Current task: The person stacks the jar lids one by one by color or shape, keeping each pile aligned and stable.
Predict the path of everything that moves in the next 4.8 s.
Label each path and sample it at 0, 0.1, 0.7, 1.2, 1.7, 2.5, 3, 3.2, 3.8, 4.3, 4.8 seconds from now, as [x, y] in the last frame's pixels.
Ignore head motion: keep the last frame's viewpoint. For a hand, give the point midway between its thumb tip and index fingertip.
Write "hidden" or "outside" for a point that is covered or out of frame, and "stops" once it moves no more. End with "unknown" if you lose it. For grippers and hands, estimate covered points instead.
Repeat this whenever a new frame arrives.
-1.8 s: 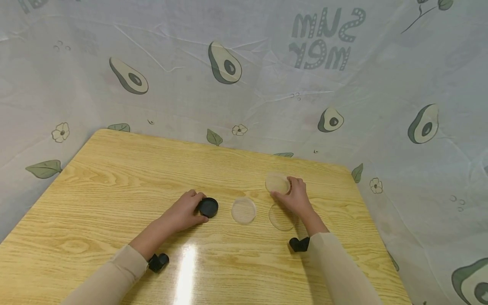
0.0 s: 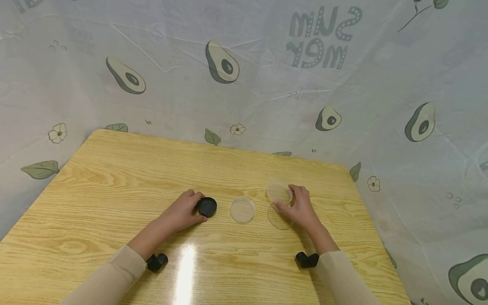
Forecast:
translucent round jar lid: [279, 193] [279, 194] [280, 199] [280, 203] [281, 206] [282, 211] stops
right hand: [286, 194] [286, 195] [287, 199] [287, 203] [288, 206] [290, 212] stops

